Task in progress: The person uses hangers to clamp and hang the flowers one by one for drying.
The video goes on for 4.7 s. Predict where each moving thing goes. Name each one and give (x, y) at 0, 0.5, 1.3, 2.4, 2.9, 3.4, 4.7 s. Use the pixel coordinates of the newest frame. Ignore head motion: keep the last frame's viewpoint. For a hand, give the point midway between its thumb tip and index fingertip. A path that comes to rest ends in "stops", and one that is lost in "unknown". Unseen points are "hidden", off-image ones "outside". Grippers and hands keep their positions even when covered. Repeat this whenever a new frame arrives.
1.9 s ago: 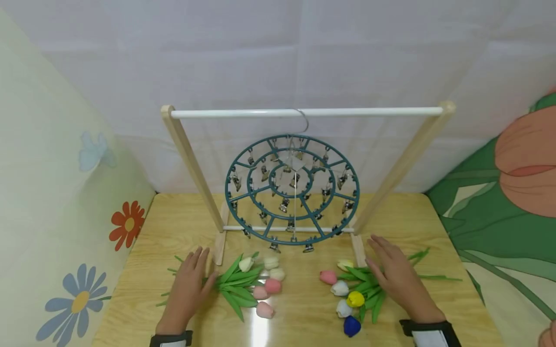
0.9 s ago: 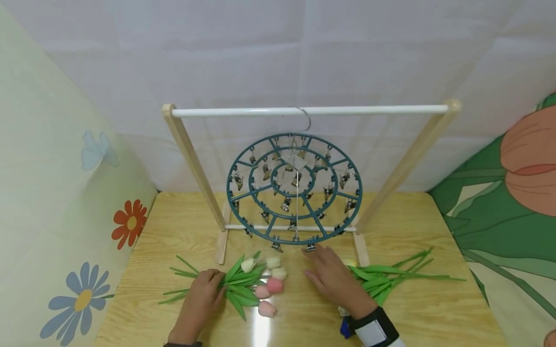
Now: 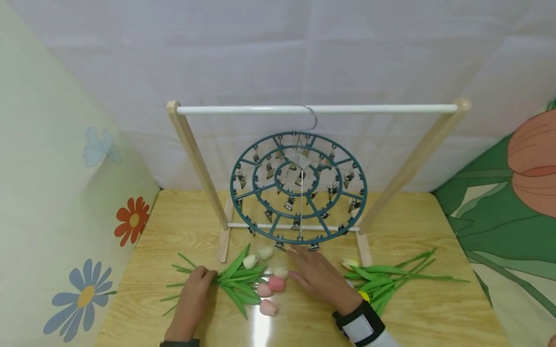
cream white tulip: (228, 271) (229, 265) (236, 260) (237, 251) (234, 246) (241, 242) (248, 241)
left hand: (222, 281) (223, 270) (234, 262) (267, 256) (265, 258) (273, 261) (281, 258)
right hand: (300, 262) (289, 262) (287, 259) (285, 262) (286, 248) (283, 247) (281, 243)

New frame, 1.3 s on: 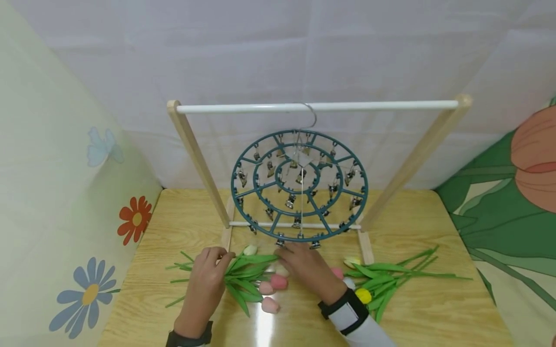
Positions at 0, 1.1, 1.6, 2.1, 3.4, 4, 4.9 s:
cream white tulip: (237, 258) (238, 249) (235, 244) (242, 240) (249, 239) (251, 238) (256, 232)
left hand: (235, 260) (268, 255) (266, 257) (274, 259) (282, 256) (284, 254) (271, 254)
right hand: (288, 258) (286, 260) (287, 246) (284, 245) (282, 241) (280, 244) (346, 268)

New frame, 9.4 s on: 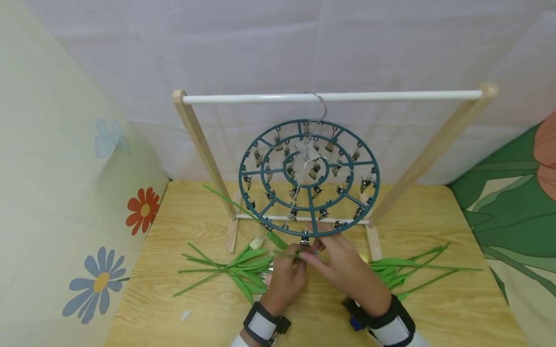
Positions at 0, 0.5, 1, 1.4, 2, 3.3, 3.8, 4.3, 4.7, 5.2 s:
pale blue tulip: (313, 249) (283, 237) (281, 234) (275, 230) (279, 232) (279, 234) stops
left hand: (319, 252) (314, 247) (315, 239) (316, 238) (315, 239) (313, 244) (313, 255) (313, 271) (323, 286) (345, 290)
right hand: (314, 240) (311, 239) (312, 238) (312, 238) (311, 237) (343, 252) (405, 253) (417, 268) (416, 276) (414, 278)

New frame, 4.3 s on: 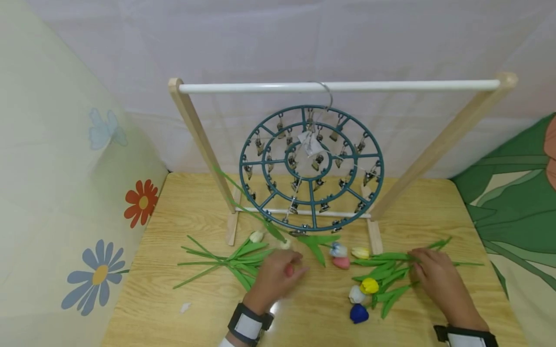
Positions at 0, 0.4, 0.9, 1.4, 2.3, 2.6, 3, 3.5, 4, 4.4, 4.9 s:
bright yellow tulip: (403, 268) (403, 268) (406, 262) (404, 258) (375, 254) (363, 253) (347, 247) (325, 239) (307, 235) (301, 237) (301, 237)
left hand: (317, 265) (327, 280) (350, 284) (369, 283) (367, 255) (360, 255) (345, 253) (336, 254) (333, 251) (327, 245) (329, 242)
right hand: (423, 261) (423, 269) (420, 271) (415, 259) (376, 256) (365, 258) (378, 260) (352, 228) (344, 233) (342, 238) (338, 241)

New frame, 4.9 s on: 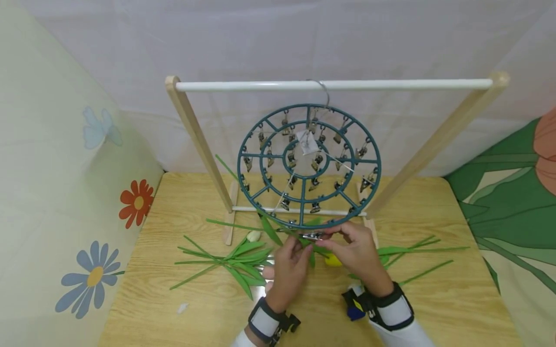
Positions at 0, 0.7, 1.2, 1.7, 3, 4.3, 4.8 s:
bright yellow tulip: (295, 235) (301, 234) (327, 230) (361, 227) stops
dark blue tulip: (406, 282) (406, 282) (406, 282) (406, 282) (435, 262) (373, 233) (355, 240)
left hand: (323, 240) (326, 242) (326, 239) (315, 240) (355, 264) (353, 250) (346, 249)
right hand: (332, 240) (329, 240) (350, 236) (411, 235) (431, 250) (402, 246) (358, 215)

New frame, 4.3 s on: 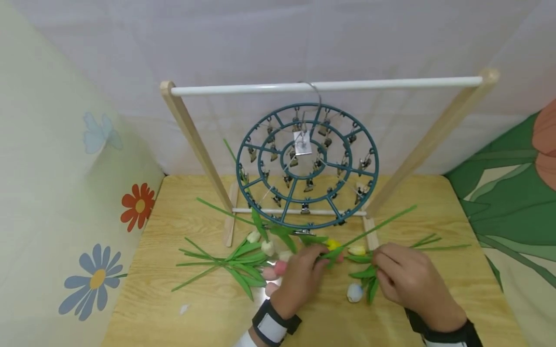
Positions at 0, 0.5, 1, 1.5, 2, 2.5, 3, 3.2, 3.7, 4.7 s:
dark blue tulip: (350, 242) (332, 246) (308, 238) (301, 239) (300, 240) (297, 239) (291, 233) (284, 229) (277, 224) (277, 224)
left hand: (342, 256) (334, 255) (334, 251) (334, 245) (337, 246) (336, 247) (327, 245) (319, 244) (305, 240) (313, 270)
right hand: (386, 260) (350, 222) (348, 228) (341, 236) (332, 239) (331, 238) (335, 241) (353, 243) (409, 244) (404, 261)

